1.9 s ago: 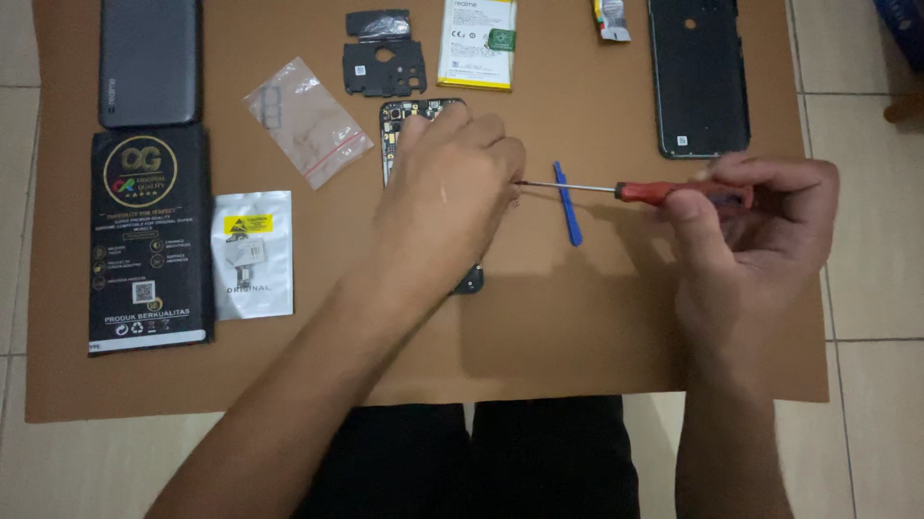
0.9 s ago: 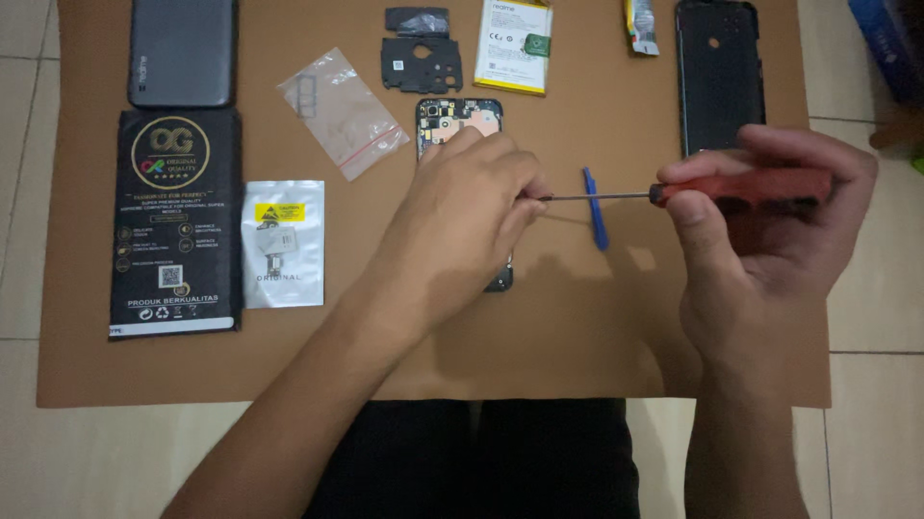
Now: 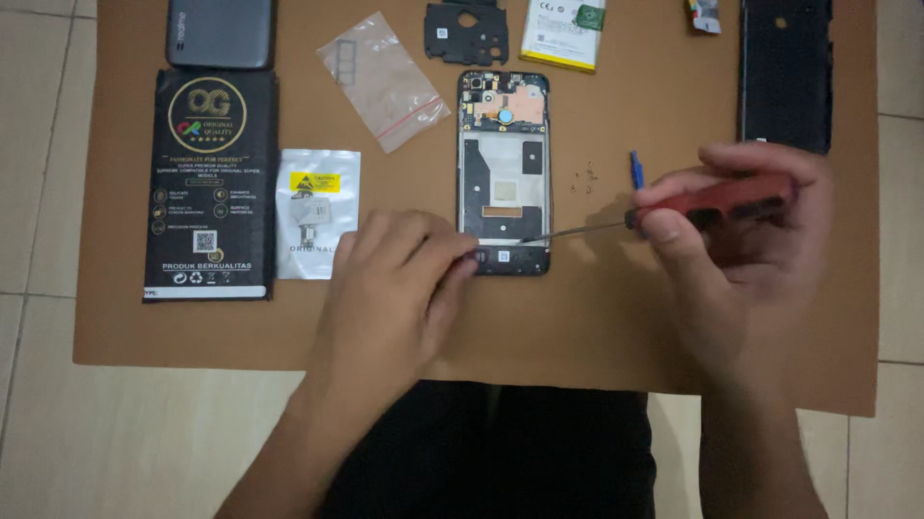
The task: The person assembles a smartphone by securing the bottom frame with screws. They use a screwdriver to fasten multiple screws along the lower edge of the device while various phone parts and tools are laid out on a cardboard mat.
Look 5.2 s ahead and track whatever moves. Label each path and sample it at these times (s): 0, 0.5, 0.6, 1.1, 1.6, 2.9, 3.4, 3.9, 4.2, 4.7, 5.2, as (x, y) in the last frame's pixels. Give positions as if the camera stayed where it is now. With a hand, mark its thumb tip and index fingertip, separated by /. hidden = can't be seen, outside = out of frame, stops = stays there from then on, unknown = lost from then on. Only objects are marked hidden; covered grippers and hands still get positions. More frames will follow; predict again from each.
red-handled screwdriver: (657, 215) (635, 228) (631, 231) (615, 226) (601, 228) (534, 180) (534, 166) (553, 173) (554, 186) (541, 179) (531, 186)
left hand: (471, 271)/(471, 243) (471, 301)/(480, 261) (470, 303)/(482, 264) (471, 298)/(483, 262) (472, 301)/(485, 262) (537, 238)/(527, 190) (521, 211)/(521, 179) (536, 231)/(540, 174) (545, 222)/(552, 187) (546, 224)/(527, 175) (535, 222)/(517, 185)
right hand: (656, 207)/(725, 163) (628, 225)/(690, 169) (626, 227)/(678, 173) (605, 225)/(658, 172) (582, 236)/(634, 175) (493, 217)/(505, 144) (525, 200)/(527, 117) (528, 196)/(537, 140) (546, 205)/(538, 148) (516, 215)/(514, 148) (505, 228)/(526, 156)

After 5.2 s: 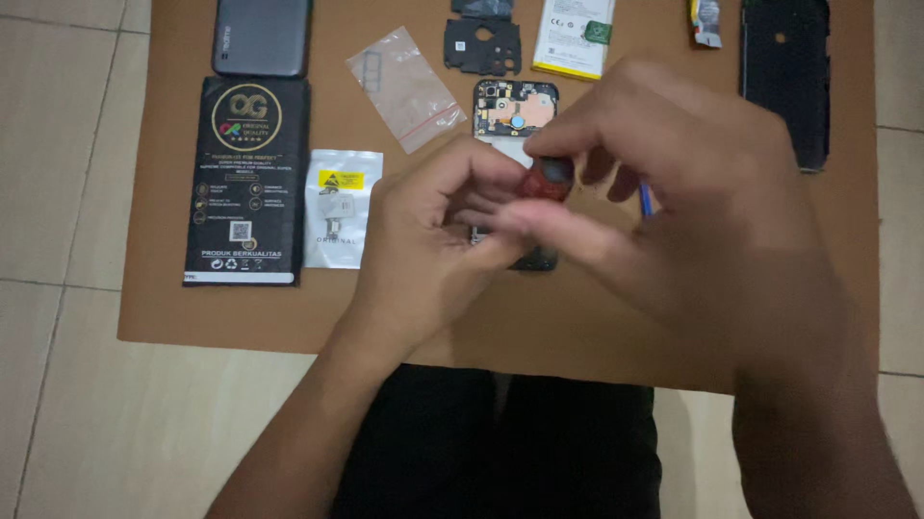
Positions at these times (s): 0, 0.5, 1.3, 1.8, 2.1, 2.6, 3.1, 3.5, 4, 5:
red-handled screwdriver: (543, 182) (562, 181) (768, 194) (751, 190) (762, 199) (730, 244) (703, 248) (690, 250) (684, 248) (663, 261)
tiny dark screw: hidden hidden (631, 190) (625, 178) (630, 180) hidden hidden hidden hidden (510, 211)
left hand: (546, 216)/(530, 182) (554, 220)/(541, 188) (485, 301)/(513, 247) (495, 298)/(525, 235) (515, 258)/(518, 209) (584, 251)/(573, 235) (545, 261)/(551, 248) (520, 241)/(505, 213) (510, 232)/(502, 210) (491, 221)/(477, 205)
right hand: (518, 219)/(538, 152) (558, 209)/(529, 130) (837, 183)/(862, 176) (806, 183)/(832, 177) (831, 186)/(845, 183) (811, 227)/(821, 213) (787, 234)/(785, 228) (770, 242)/(784, 234) (765, 248)/(778, 237) (712, 278)/(772, 271)

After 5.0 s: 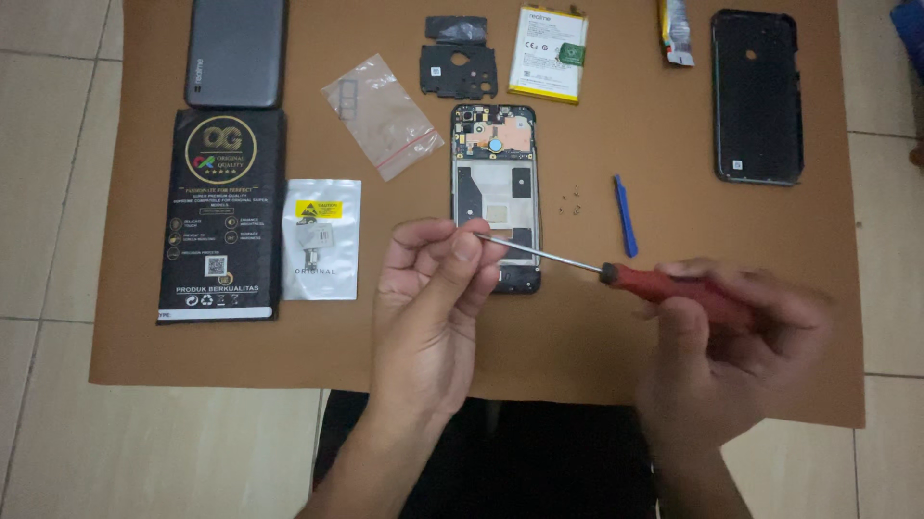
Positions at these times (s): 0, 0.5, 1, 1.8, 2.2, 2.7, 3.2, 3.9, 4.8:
red-handled screwdriver: (630, 280) (635, 270) (654, 256) (626, 233) (617, 231) (604, 227) (583, 233) (545, 251) (541, 208)
left hand: (460, 245)/(446, 228) (474, 246)/(463, 228) (480, 271)/(469, 241) (485, 311)/(491, 267) (487, 312)/(493, 269) (488, 309)/(497, 268) (482, 314)/(494, 268) (528, 268)/(528, 240) (549, 270)/(535, 204)
right hand: (675, 296)/(732, 287) (686, 285)/(735, 270) (713, 237)/(760, 229) (663, 208)/(701, 185) (652, 202)/(692, 179) (632, 198)/(671, 172) (574, 232)/(622, 188) (524, 283)/(505, 194) (521, 256)/(530, 180)

